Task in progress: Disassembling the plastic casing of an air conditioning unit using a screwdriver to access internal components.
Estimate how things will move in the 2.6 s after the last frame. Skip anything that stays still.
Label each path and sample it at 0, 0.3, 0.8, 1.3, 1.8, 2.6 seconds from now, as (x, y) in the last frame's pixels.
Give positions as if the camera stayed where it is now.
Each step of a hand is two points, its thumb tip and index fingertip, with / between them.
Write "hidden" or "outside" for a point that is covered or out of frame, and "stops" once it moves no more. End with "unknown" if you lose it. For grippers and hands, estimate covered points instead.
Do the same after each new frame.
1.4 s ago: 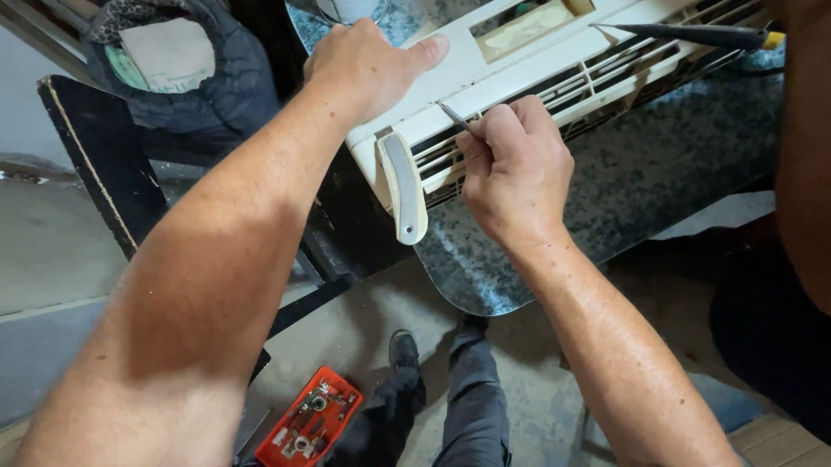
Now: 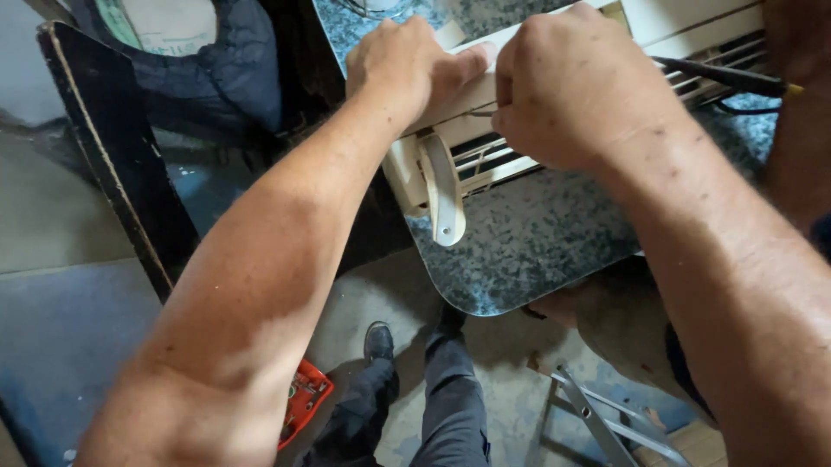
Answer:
small metal screwdriver: (493, 114) (489, 127) (488, 137) stops
left hand: (485, 53)/(428, 63) (494, 48)/(427, 64) (493, 44)/(423, 58) (491, 45)/(420, 50) (490, 43)/(418, 44) (492, 46)/(414, 35)
right hand: (527, 100)/(525, 115) (512, 133)/(520, 149) (497, 148)/(510, 162) (489, 153)/(509, 166) (492, 153)/(501, 163) (493, 154)/(501, 162)

